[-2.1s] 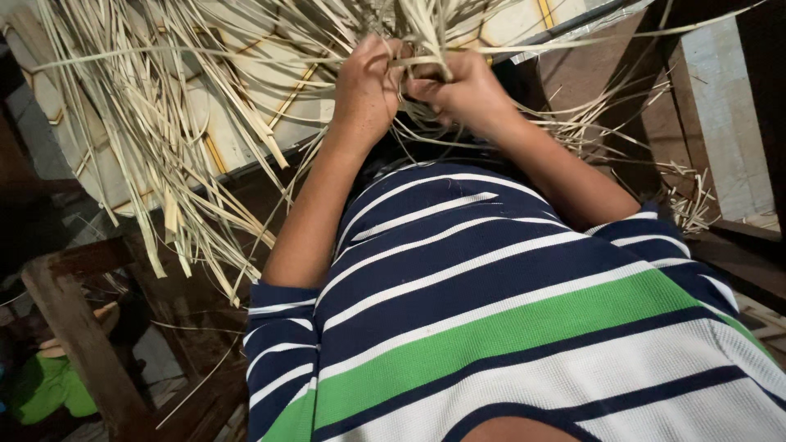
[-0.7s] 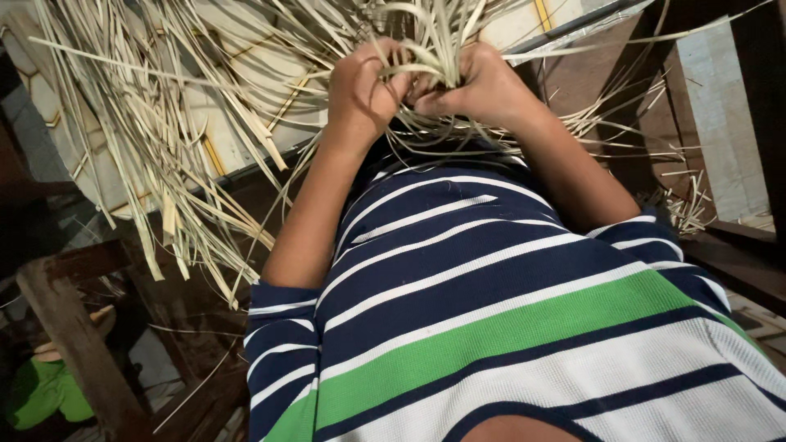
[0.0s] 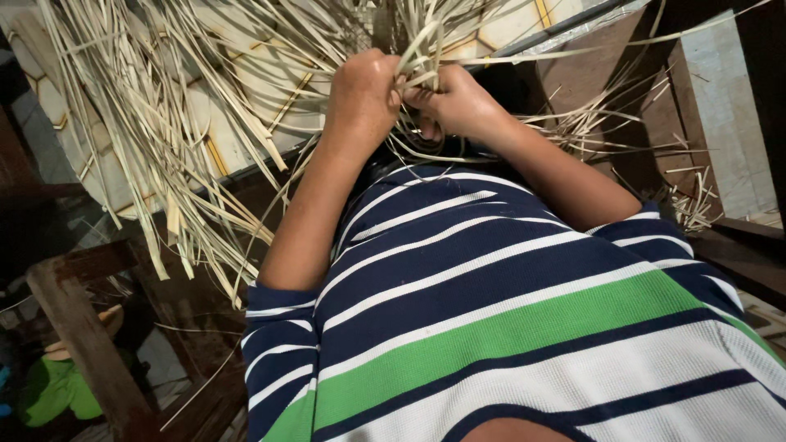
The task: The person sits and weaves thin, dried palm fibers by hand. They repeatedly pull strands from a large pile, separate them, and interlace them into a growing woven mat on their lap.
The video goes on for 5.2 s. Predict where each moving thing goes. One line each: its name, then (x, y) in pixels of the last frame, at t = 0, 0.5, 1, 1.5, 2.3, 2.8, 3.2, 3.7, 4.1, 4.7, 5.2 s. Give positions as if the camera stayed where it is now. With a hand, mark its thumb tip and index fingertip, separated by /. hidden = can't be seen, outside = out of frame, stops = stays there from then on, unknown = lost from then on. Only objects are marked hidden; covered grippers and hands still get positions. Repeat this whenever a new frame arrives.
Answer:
left hand: (397, 82)/(395, 83) (389, 73)/(398, 70) (392, 58)/(389, 62) (387, 82)/(393, 65) (395, 72)/(399, 86) (388, 64)/(396, 70) (404, 67)/(406, 68) (391, 73)/(393, 87) (411, 71)/(406, 56) (395, 72)/(405, 63) (389, 76)/(402, 80)
right hand: (403, 94)/(412, 110) (421, 65)/(422, 70) (428, 79)/(433, 49) (407, 46)/(416, 51) (414, 71)/(405, 65) (427, 85)/(428, 77) (428, 88)/(411, 48) (407, 64)/(408, 58) (410, 48)/(408, 49) (422, 47)/(416, 36) (408, 64)/(407, 55)

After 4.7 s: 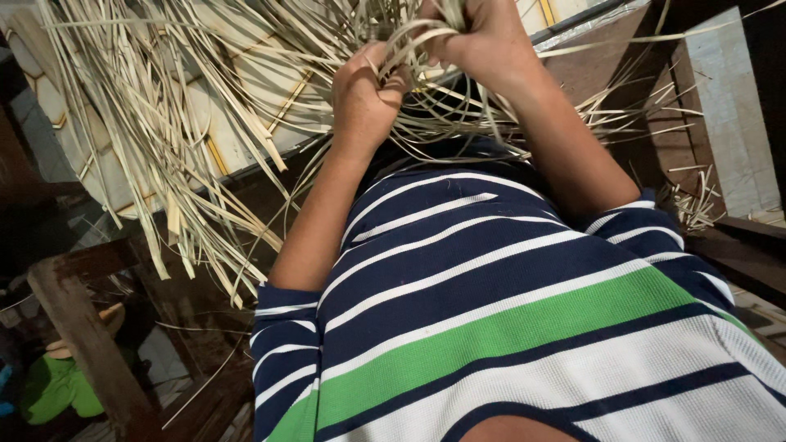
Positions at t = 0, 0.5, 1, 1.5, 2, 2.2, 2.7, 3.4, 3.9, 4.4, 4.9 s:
partly woven palm fiber mat: (398, 34) (396, 37) (397, 38) (394, 37) (398, 46) (397, 48) stops
left hand: (396, 71)/(405, 61) (390, 75)/(402, 78) (394, 83)/(398, 68) (406, 76)/(397, 54) (402, 75)/(401, 74) (411, 75)/(406, 81) (396, 75)/(402, 83) (389, 85)/(398, 72) (406, 82)/(400, 79) (405, 77)/(400, 69) (394, 75)/(395, 94)
right hand: (423, 45)/(417, 35) (408, 63)/(407, 53) (410, 49)/(418, 52) (410, 71)/(399, 49) (414, 93)/(420, 90) (416, 102)/(414, 102) (416, 111)/(415, 103) (413, 107)/(413, 106) (416, 63)/(417, 62) (416, 69)/(421, 66) (420, 99)/(421, 91)

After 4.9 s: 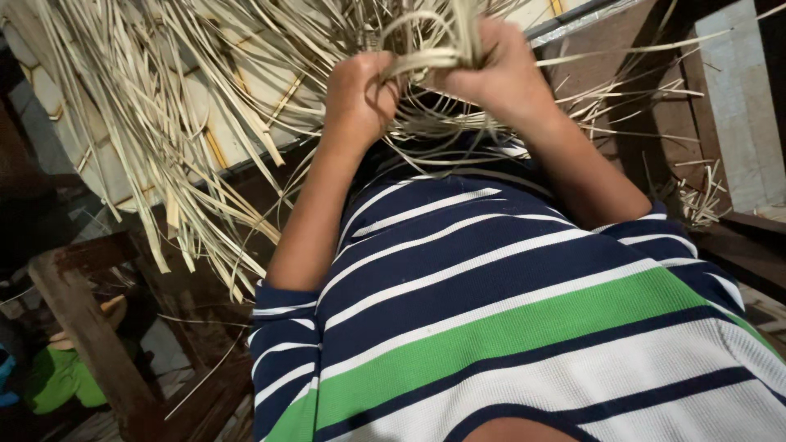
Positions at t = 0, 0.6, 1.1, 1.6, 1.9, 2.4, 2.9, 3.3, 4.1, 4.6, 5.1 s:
left hand: (396, 66)/(397, 86) (398, 76)/(397, 82) (404, 80)/(406, 79) (399, 77)/(401, 81) (409, 62)/(403, 75) (402, 69)/(412, 64) (413, 80)/(414, 69) (405, 85)/(406, 74) (411, 65)/(415, 69) (411, 66)/(414, 63) (415, 65)/(410, 72)
right hand: (423, 91)/(423, 83) (422, 101)/(427, 105) (422, 77)/(423, 77) (422, 67)/(414, 62) (423, 87)/(424, 76) (443, 83)/(434, 72) (417, 98)/(420, 96) (426, 69)/(425, 71) (431, 86)/(434, 82) (449, 75)/(449, 59) (433, 87)/(429, 91)

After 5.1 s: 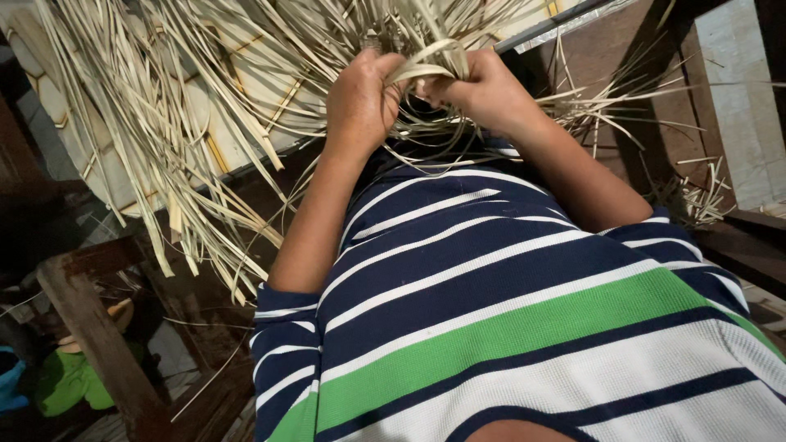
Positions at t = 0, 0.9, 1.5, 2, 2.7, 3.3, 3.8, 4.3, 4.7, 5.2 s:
partly woven palm fiber mat: (403, 47) (410, 51) (410, 45) (418, 32) (403, 60) (405, 63) (396, 37) (398, 54) (401, 49) (415, 56)
left hand: (410, 69)/(406, 76) (410, 59)/(408, 72) (401, 56)/(417, 47) (401, 34)/(413, 35) (250, 8)/outside (362, 122)/(346, 64) (393, 8)/(371, 2) (392, 45)/(377, 45) (403, 49)/(397, 39) (414, 56)/(395, 48)
right hand: (428, 91)/(424, 95) (479, 29)/(483, 17) (451, 135)/(462, 85) (398, 129)/(420, 77) (446, 123)/(446, 118) (428, 118)/(417, 95) (476, 82)/(448, 55) (448, 93)/(443, 49) (420, 113)/(403, 74) (449, 37)/(458, 47)

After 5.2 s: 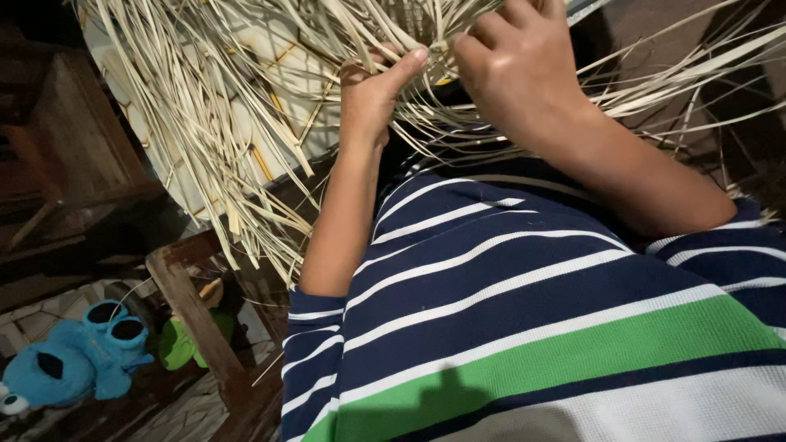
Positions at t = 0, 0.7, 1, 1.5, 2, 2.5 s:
partly woven palm fiber mat: (424, 59) (435, 62) (429, 61) (415, 62) (416, 60) (405, 64)
left hand: (425, 56)/(406, 49) (437, 53)/(431, 60) (436, 62)/(431, 50) (423, 68)/(421, 60) (431, 73)/(413, 73) (429, 74)/(411, 78)
right hand: (455, 36)/(465, 46) (463, 93)/(469, 94) (458, 86)/(450, 69) (447, 89)/(430, 60) (462, 49)/(449, 57) (415, 42)/(421, 49)

